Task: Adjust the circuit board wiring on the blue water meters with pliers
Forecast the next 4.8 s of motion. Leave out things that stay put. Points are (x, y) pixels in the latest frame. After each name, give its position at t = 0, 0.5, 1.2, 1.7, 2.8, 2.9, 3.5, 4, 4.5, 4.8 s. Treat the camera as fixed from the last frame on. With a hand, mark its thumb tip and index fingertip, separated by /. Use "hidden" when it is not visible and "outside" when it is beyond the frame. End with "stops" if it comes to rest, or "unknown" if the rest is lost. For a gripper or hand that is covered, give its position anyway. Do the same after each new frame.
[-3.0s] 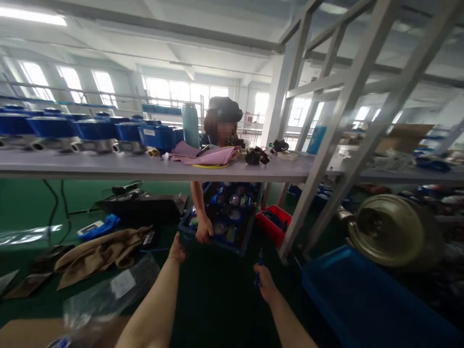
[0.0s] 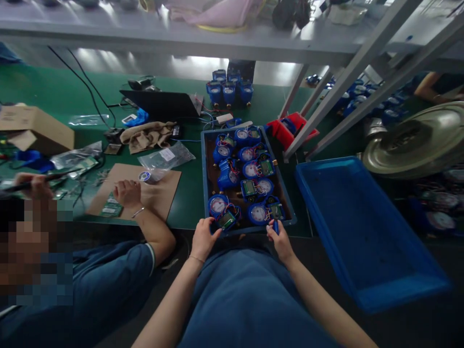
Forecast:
blue-handled pliers: hidden (263, 226) (258, 233) (249, 228) (235, 218) (230, 224) (217, 234) (231, 236) (229, 233) (228, 232)
blue-cased circuit board module: (227, 219) (227, 219) (227, 219) (227, 218) (209, 227) (209, 225) (203, 223) (206, 217) stops
left hand: (218, 228)/(214, 220) (208, 219)/(208, 220) (217, 216)/(214, 214) (220, 217)/(218, 221) (208, 224)/(209, 215) (208, 224)/(206, 212) (209, 227)/(202, 214) (210, 224)/(203, 208) (210, 227)/(206, 210) (210, 228)/(206, 210)

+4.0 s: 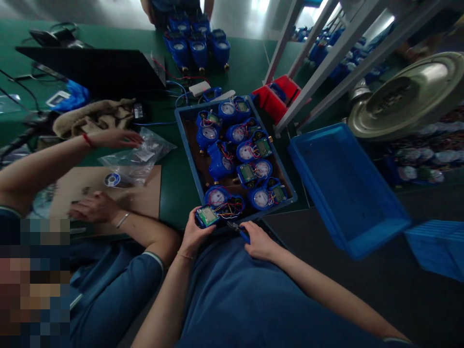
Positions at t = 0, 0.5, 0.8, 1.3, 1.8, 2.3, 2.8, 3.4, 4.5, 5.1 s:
blue-handled pliers: (241, 231) (237, 228) (235, 226) (236, 227) (234, 227) (236, 222) (238, 213) (239, 207) (232, 210) (229, 209)
right hand: (248, 244)/(240, 228) (244, 240)/(234, 223) (242, 239)/(233, 222) (243, 241)/(230, 233) (241, 240)/(230, 234) (247, 237)/(233, 232) (233, 220)/(234, 217) (234, 210)/(232, 208) (229, 220)/(227, 216) (224, 220)/(223, 216)

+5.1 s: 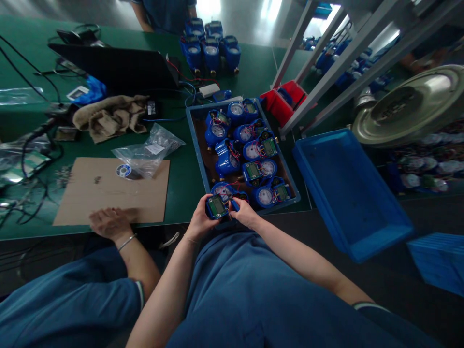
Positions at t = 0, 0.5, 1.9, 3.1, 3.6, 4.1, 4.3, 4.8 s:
blue-handled pliers: (234, 203) (237, 197) (241, 222) (242, 219) (239, 220) stops
right hand: (230, 213)/(229, 209) (232, 206)/(232, 203) (247, 234)/(236, 219) (249, 234)/(236, 228) (247, 232)/(236, 230) (244, 234)/(232, 230) (243, 233)/(233, 230) (242, 233)/(229, 222)

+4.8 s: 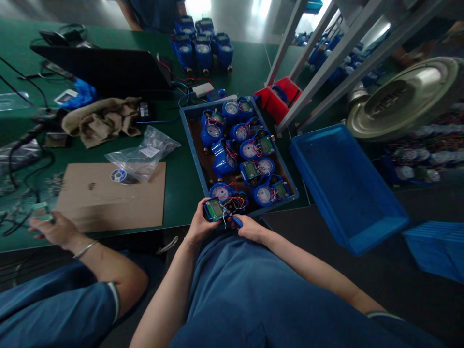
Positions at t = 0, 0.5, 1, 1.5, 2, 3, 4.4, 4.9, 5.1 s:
blue-handled pliers: (236, 219) (234, 219) (233, 219) (221, 232) (215, 243) (219, 246) (221, 246) (230, 235) (237, 224)
blue-cased circuit board module: (213, 209) (215, 210) (211, 213) (188, 240) (192, 252) (200, 264) (203, 265) (171, 231) (160, 220)
left hand: (222, 220)/(211, 199) (219, 222)/(213, 200) (216, 226)/(210, 203) (193, 257)/(187, 227) (193, 274)/(183, 241) (206, 286)/(194, 255) (209, 289)/(198, 256) unknown
right hand: (242, 233)/(228, 222) (238, 230)/(227, 219) (239, 228)/(229, 225) (233, 244)/(215, 229) (226, 255)/(204, 240) (229, 258)/(206, 248) (230, 253)/(214, 248) (240, 248)/(221, 242) (242, 242)/(228, 230)

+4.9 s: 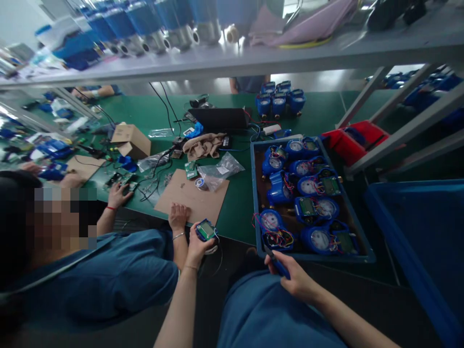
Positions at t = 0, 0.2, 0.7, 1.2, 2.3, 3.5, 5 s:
blue-handled pliers: (277, 263) (286, 256) (312, 258) (418, 273) (397, 235) (402, 255) (409, 277)
blue-cased circuit board module: (222, 238) (216, 225) (206, 202) stops
blue-cased circuit board module: (344, 242) (344, 242) (344, 242) (344, 242) (349, 227) (343, 216) (368, 248)
right hand: (285, 282)/(267, 266) (289, 277)/(275, 258) (303, 272)/(302, 255) (399, 273)/(397, 268) (387, 245)/(379, 234) (399, 270)/(390, 255) (404, 288)/(392, 272)

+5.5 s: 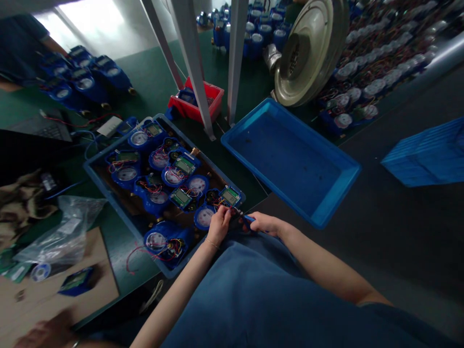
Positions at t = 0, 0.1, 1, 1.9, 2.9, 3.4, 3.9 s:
blue-handled pliers: (246, 217) (246, 218) (244, 205) (236, 182) (184, 205) (196, 213) (196, 211)
blue-cased circuit board module: (230, 196) (230, 196) (226, 189) (218, 182) (188, 224) (187, 222) hidden
left hand: (230, 210)/(232, 213) (230, 211)/(232, 214) (228, 208)/(234, 209) (212, 192)/(209, 183) (190, 225)/(188, 219) (190, 223)/(191, 220) unknown
right hand: (254, 231)/(241, 225) (254, 231)/(241, 225) (248, 217)/(240, 213) (227, 190)/(231, 184) (191, 212)/(185, 210) (199, 219)/(193, 218) (204, 216)/(196, 214)

